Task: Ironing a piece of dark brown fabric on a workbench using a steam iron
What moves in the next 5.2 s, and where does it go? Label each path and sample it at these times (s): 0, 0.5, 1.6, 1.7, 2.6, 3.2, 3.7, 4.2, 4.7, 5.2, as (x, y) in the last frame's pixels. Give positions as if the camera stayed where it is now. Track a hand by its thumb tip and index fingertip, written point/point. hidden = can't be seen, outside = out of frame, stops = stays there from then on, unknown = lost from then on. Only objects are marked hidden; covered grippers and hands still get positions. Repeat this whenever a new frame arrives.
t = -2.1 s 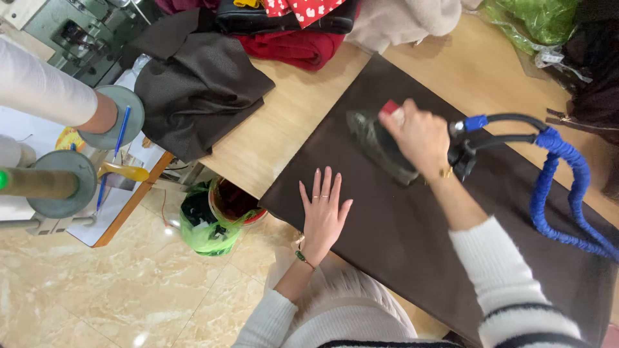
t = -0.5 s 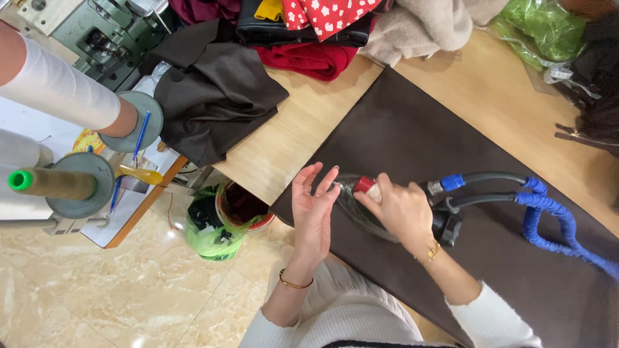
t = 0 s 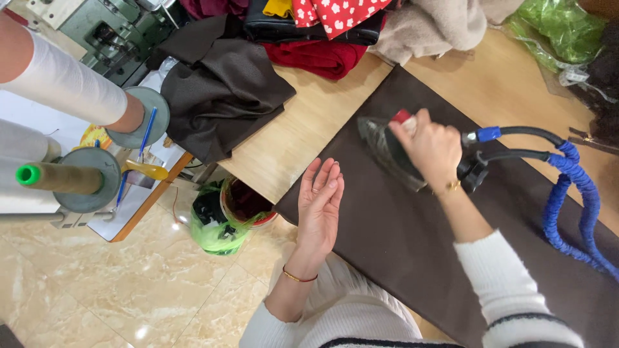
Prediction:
steam iron with red handle and blue hoses: (408, 153) (420, 127) (427, 120) (427, 120) (430, 123) (428, 111) (416, 145) (363, 193) (415, 119) (434, 233)
left hand: (335, 182)/(319, 163) (335, 181)/(322, 163) (345, 184)/(330, 166) (345, 183)/(331, 166) (356, 173)/(342, 157) (355, 167)/(342, 148) (286, 208)/(277, 199) (306, 201)/(300, 194) (344, 204)/(334, 176) (358, 191)/(347, 163)
right hand: (391, 127)/(420, 128) (401, 92)/(428, 99) (410, 83)/(438, 90) (412, 83)/(440, 89) (410, 88)/(437, 93) (413, 71)/(441, 81) (389, 118)/(419, 119) (334, 188)/(355, 178) (400, 85)/(425, 92) (404, 225)/(434, 213)

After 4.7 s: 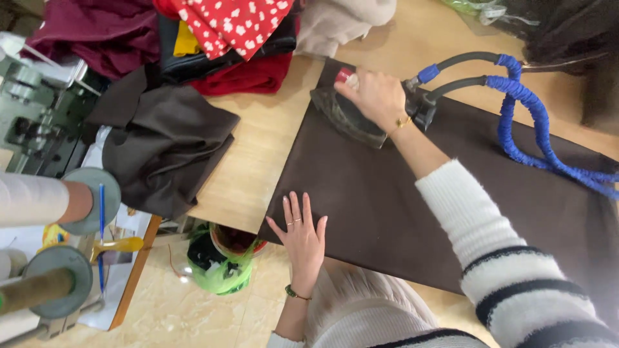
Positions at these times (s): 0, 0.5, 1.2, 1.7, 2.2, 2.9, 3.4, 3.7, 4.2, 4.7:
steam iron with red handle and blue hoses: (363, 112) (417, 215) (397, 107) (378, 89) (437, 212) (480, 134) (478, 140) (504, 246) (561, 190) (534, 150)
left hand: (325, 216)/(306, 193) (334, 199)/(314, 176) (336, 199)/(316, 175) (334, 198)/(313, 175) (336, 195)/(314, 173) (389, 212)/(373, 184) (398, 215)/(379, 190) (401, 209)/(380, 184) (408, 212)/(390, 186) (425, 239)/(415, 210)
right hand: (336, 86)/(362, 83) (387, 219)/(411, 196) (368, 82)/(396, 81) (347, 67)/(373, 70) (397, 212)/(426, 193) (453, 109)/(479, 112) (446, 122)/(471, 117) (463, 246)/(492, 228) (536, 167)/(565, 171) (510, 121)/(532, 127)

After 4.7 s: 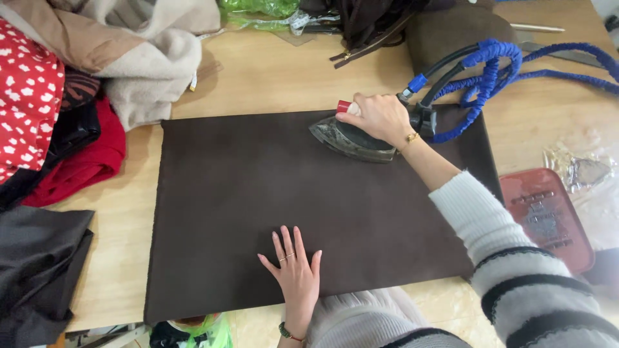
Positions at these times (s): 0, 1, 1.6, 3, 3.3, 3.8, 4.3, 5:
steam iron with red handle and blue hoses: (366, 133) (445, 205) (433, 178) (433, 178) (428, 175) (421, 128) (471, 198) (462, 122)
left hand: (320, 250)/(295, 228) (315, 264)/(292, 240) (403, 251)/(382, 220) (385, 241)/(364, 217) (384, 246)/(363, 219) (383, 252)/(363, 224) (390, 236)/(370, 210) (396, 238)/(375, 212)
right hand: (338, 115)/(365, 111) (421, 197)/(451, 187) (421, 174)/(418, 137) (459, 178)/(457, 150) (395, 161)/(423, 160) (388, 114)/(411, 108) (438, 213)/(460, 191) (433, 112)/(459, 106)

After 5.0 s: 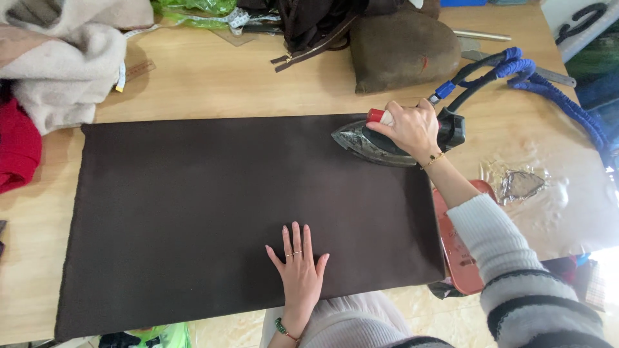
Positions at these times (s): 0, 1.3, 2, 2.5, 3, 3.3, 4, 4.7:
steam iron with red handle and blue hoses: (389, 137) (342, 146) (320, 227) (289, 156) (282, 151) (285, 152) (251, 203) (237, 153)
left hand: (328, 253)/(306, 226) (318, 259)/(297, 232) (254, 250)/(222, 234) (228, 248)/(198, 235) stops
right hand: (368, 124)/(395, 118) (317, 124)/(345, 113) (301, 221)/(330, 208) (267, 131)/(298, 124) (260, 126)/(291, 118) (262, 128)/(292, 118) (237, 191)/(261, 175) (211, 126)/(244, 111)

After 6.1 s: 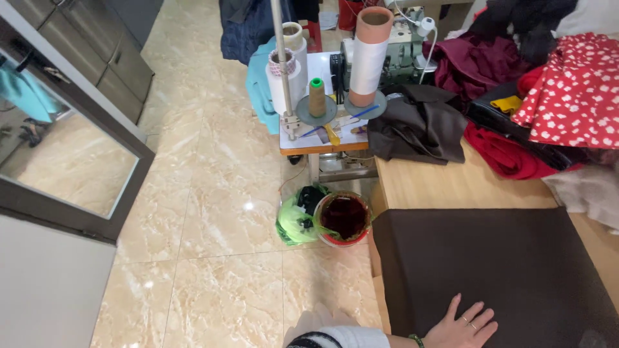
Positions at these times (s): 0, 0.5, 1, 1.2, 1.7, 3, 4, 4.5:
left hand: (490, 345)/(497, 324) outside/(502, 340) outside/(495, 318) outside/(497, 318) outside/(495, 333) outside outside outside/(491, 340)

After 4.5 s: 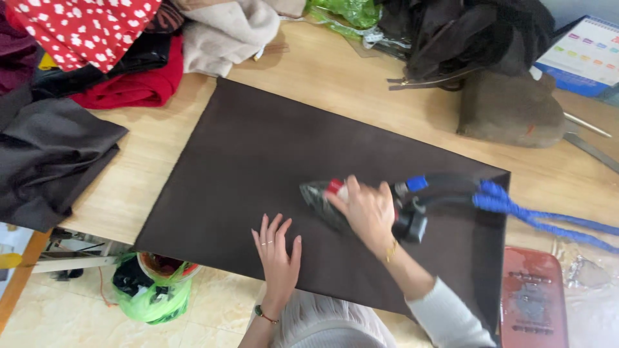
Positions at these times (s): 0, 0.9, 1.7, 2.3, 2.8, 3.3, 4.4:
steam iron with red handle and blue hoses: (356, 207) (304, 234) (316, 165) (332, 143) (371, 251) (441, 213) (454, 261)
left hand: (297, 238)/(292, 222) (216, 213)/(193, 198) (215, 213)/(193, 198) (214, 212)/(192, 197) (227, 214)/(205, 196) (314, 237)/(305, 207) (314, 235)/(303, 207)
right hand: (324, 193)/(352, 185) (275, 225)/(304, 214) (295, 147)/(319, 142) (310, 124)/(336, 123) (344, 251)/(372, 242) (423, 198)/(452, 205) (458, 244)/(466, 241)

